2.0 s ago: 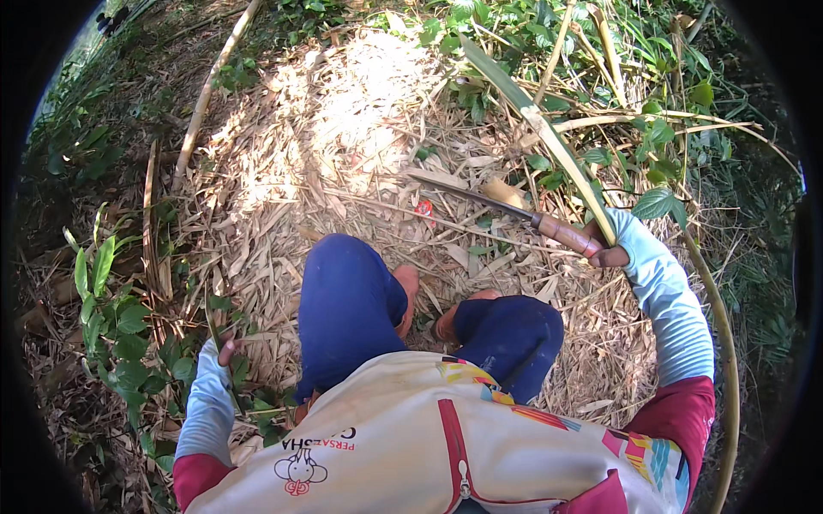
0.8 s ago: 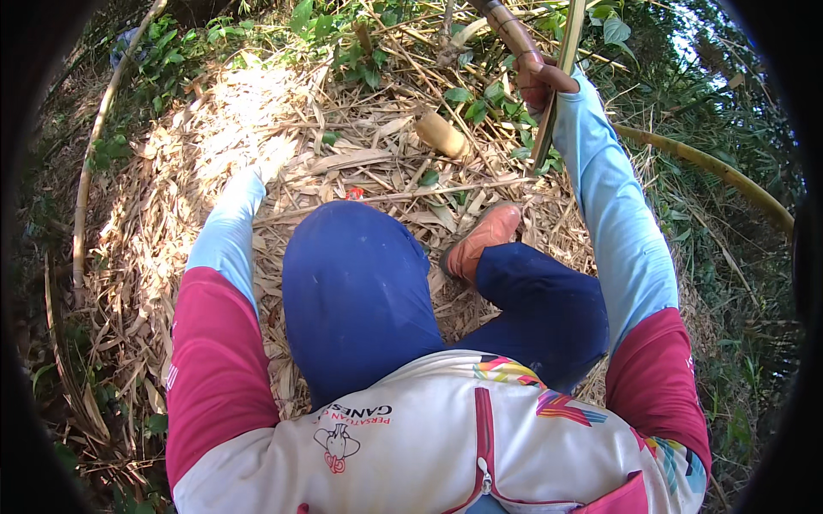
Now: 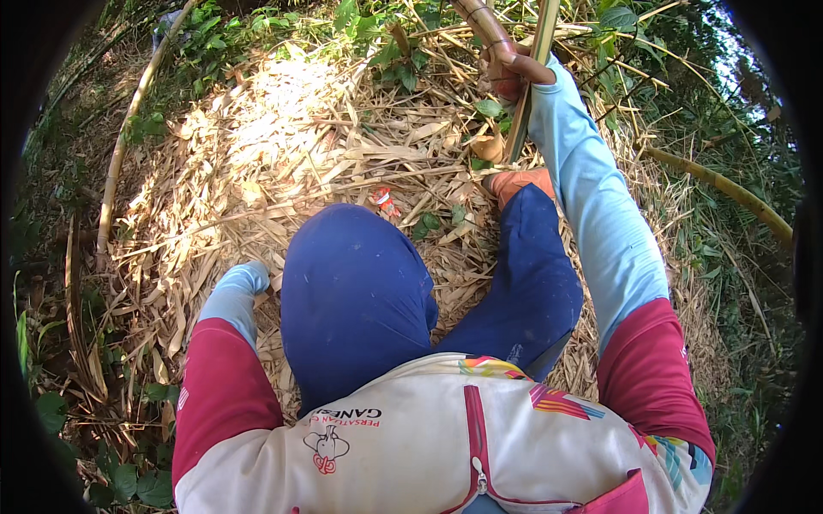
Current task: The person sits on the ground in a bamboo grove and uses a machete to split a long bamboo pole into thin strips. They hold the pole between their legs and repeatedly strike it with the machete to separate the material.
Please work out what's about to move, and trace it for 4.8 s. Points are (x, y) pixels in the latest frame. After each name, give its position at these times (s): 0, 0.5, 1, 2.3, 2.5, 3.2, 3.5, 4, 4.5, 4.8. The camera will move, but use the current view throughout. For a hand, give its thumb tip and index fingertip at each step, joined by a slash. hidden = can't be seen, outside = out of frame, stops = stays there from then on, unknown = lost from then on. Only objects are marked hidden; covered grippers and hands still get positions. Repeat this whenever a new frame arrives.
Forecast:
machete with wooden handle: (478, 18) (388, 45) (387, 71) (590, 179) (560, 191) (488, 201) (471, 195) (458, 202) (456, 234) (456, 188)
long split bamboo piece: (544, 39) (410, 74) (429, 86) (635, 246) (611, 254) (558, 229) (546, 226) (551, 229) (583, 223) (571, 191)
short flat pale bamboo slat: hidden (278, 263) (278, 263) (278, 263) (278, 263) (253, 286) (243, 339) (238, 327) stops
left hand: (262, 277)/(259, 266) (279, 196)/(276, 182) (272, 213)/(268, 198) (272, 309)/(262, 300) (264, 285)/(258, 277) (246, 325)/(239, 317) (258, 374)/(243, 371) (220, 301)/(207, 293) (249, 319)/(239, 323) (309, 251)/(301, 235)
right hand: (503, 52)/(495, 53) (382, 29)/(383, 32) (396, 78)/(390, 81) (600, 276)/(589, 260) (578, 284)/(568, 271) (530, 276)/(519, 267) (519, 275)/(514, 270) (508, 283)/(502, 268) (511, 328)/(503, 301) (489, 295)/(498, 259)

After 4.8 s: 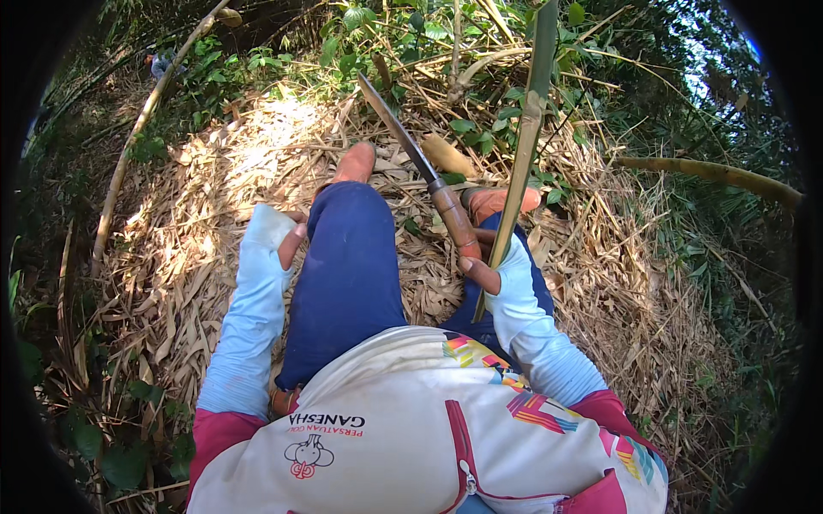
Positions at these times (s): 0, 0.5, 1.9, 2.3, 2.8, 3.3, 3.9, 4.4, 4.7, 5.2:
machete with wooden handle: (424, 170) (375, 161) (506, 151) (532, 195) (548, 184) (496, 228) (404, 221) (368, 225) (364, 226) (357, 226)
long split bamboo piece: (522, 161) (463, 132) (449, 165) (421, 184) (302, 119) (352, 242) (360, 273) (369, 266) stops
left hand: (299, 232)/(292, 221) (412, 211)/(414, 200) (446, 219)/(459, 207) (446, 234)/(450, 216) (343, 131)/(286, 42) (405, 196)/(395, 181) (407, 244)/(404, 235) (412, 254)/(401, 241) (408, 256)/(402, 233) (406, 257)/(399, 229)
right hand: (462, 260)/(469, 234) (438, 243)/(460, 236) (451, 213)/(471, 192) (523, 233)/(519, 224) (500, 253)/(510, 233) (476, 282)/(485, 269) (445, 275)/(452, 254) (427, 265)/(431, 257) (424, 267)/(427, 259) (420, 264)/(423, 256)

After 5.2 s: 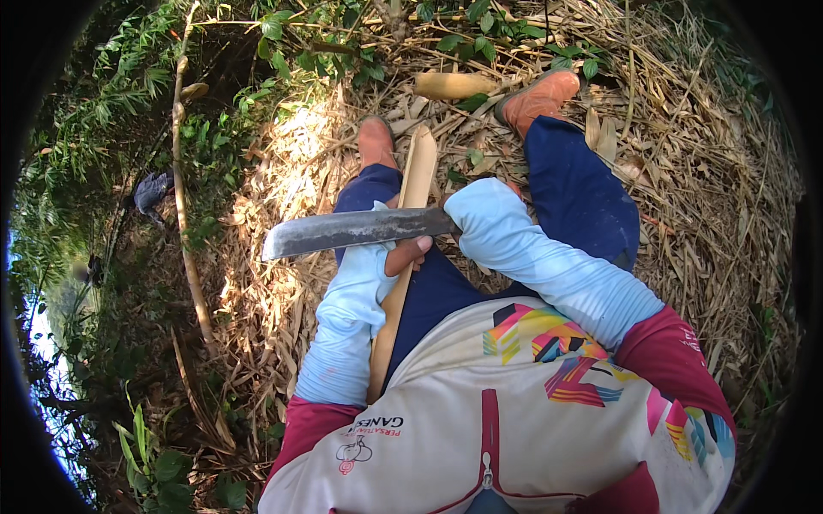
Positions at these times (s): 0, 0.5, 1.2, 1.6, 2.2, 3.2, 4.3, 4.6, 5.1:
machete with wooden handle: (375, 227) (381, 207) (383, 221) (392, 174) (421, 222) (495, 145) (538, 85) (425, 216) (396, 176)
long split bamboo piece: (400, 267) (397, 263) (395, 262) (397, 259) (390, 254) (387, 255) (387, 250) (383, 256) (386, 249)
left hand: (432, 241)/(419, 207) (424, 241)/(414, 215) (420, 238)/(416, 203) (420, 238)/(419, 208) (398, 247)/(404, 195) (392, 248)/(404, 183) (390, 235)/(407, 194) (374, 224)/(413, 193) (392, 217)/(406, 201)
right hand: (462, 232)/(460, 222) (471, 219)/(466, 211) (475, 209)/(472, 200) (482, 193)/(476, 186) (506, 227)/(503, 214) (585, 157)/(580, 146) (592, 154)/(595, 143) (518, 216)/(512, 209) (488, 189)/(483, 182)

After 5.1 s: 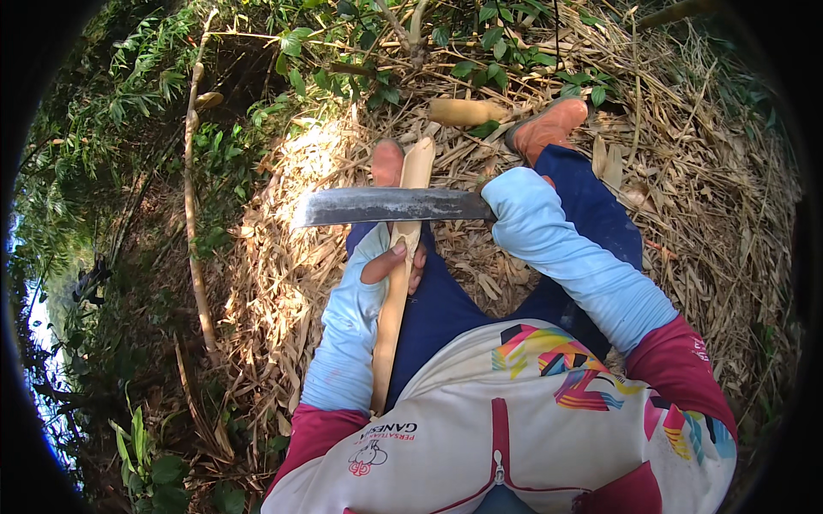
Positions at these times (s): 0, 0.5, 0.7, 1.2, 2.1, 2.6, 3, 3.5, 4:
machete with wooden handle: (409, 204) (395, 240) (406, 196) (482, 123) (408, 213) (395, 232) (401, 200) (408, 183) (419, 158)
left hand: (406, 245)/(419, 230) (406, 242)/(420, 222) (407, 246)/(420, 229) (410, 253)/(421, 226) (429, 265)/(433, 247) (430, 261)/(432, 239) (430, 260)/(432, 248) (430, 262)/(436, 233) (432, 259)/(433, 217)
right hand: (496, 219)/(492, 212) (490, 224)/(487, 214) (494, 212)/(490, 201) (520, 190)/(531, 179) (492, 235)/(488, 224) (485, 231)/(476, 223) (487, 224)/(481, 216) (488, 220)/(482, 210) (497, 209)/(490, 198)

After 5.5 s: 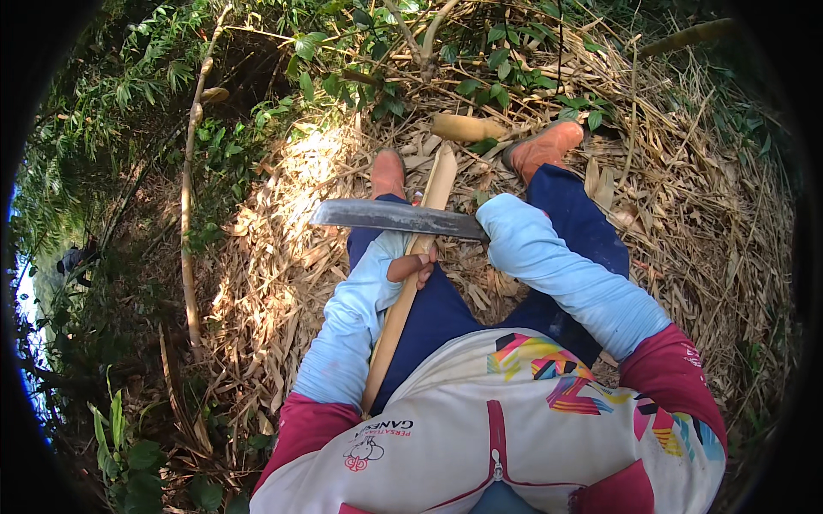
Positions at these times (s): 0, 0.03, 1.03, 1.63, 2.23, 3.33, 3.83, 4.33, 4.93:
machete with wooden handle: (411, 220) (412, 232) (433, 232) (453, 187) (446, 227) (472, 198) (477, 180) (457, 211) (538, 123)
left hand: (428, 263)/(434, 228) (427, 263)/(433, 227) (426, 260)/(431, 232) (425, 261)/(429, 218) (424, 259)/(427, 214) (423, 261)/(426, 217) (422, 261)/(423, 207) (425, 265)/(430, 226) (423, 263)/(424, 207)
right hand: (496, 239)/(492, 224) (498, 239)/(493, 224) (521, 243)/(515, 229) (522, 231)/(518, 219) (526, 242)/(524, 226) (538, 239)/(533, 220) (537, 231)/(540, 215) (536, 234)/(537, 220) (570, 187)/(583, 181)

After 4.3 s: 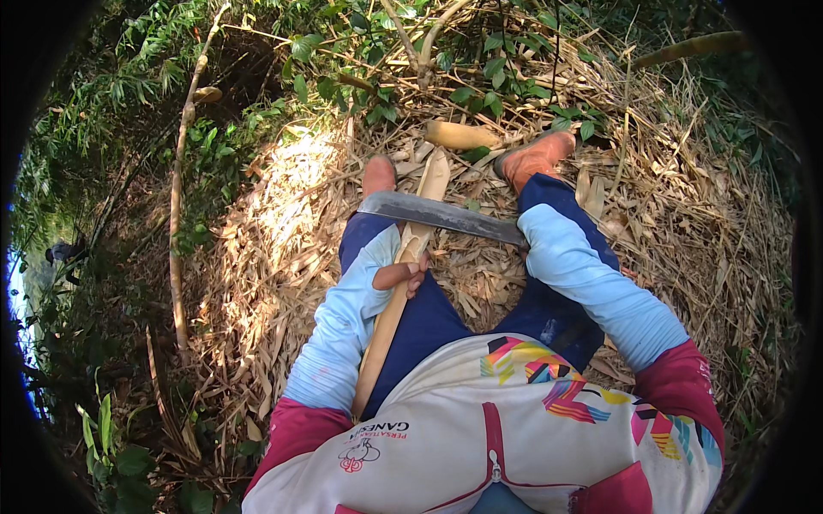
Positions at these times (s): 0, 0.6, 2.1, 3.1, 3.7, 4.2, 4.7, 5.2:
machete with wooden handle: (453, 218) (536, 133) (469, 117) (390, 232) (419, 172) (454, 155) (442, 238) (501, 241)
left hand: (420, 272)/(426, 232) (419, 269)/(420, 213) (426, 274)/(432, 217) (431, 266)/(429, 218) (430, 268)/(433, 218) (421, 259)/(435, 223) (417, 252)/(433, 239) (420, 250)/(424, 215)
right hand: (530, 243)/(531, 229) (565, 197)/(578, 192) (513, 177)/(520, 166) (473, 242)/(472, 237) (498, 203)/(494, 193) (508, 213)/(514, 202) (514, 264)/(513, 252) (552, 276)/(554, 259)

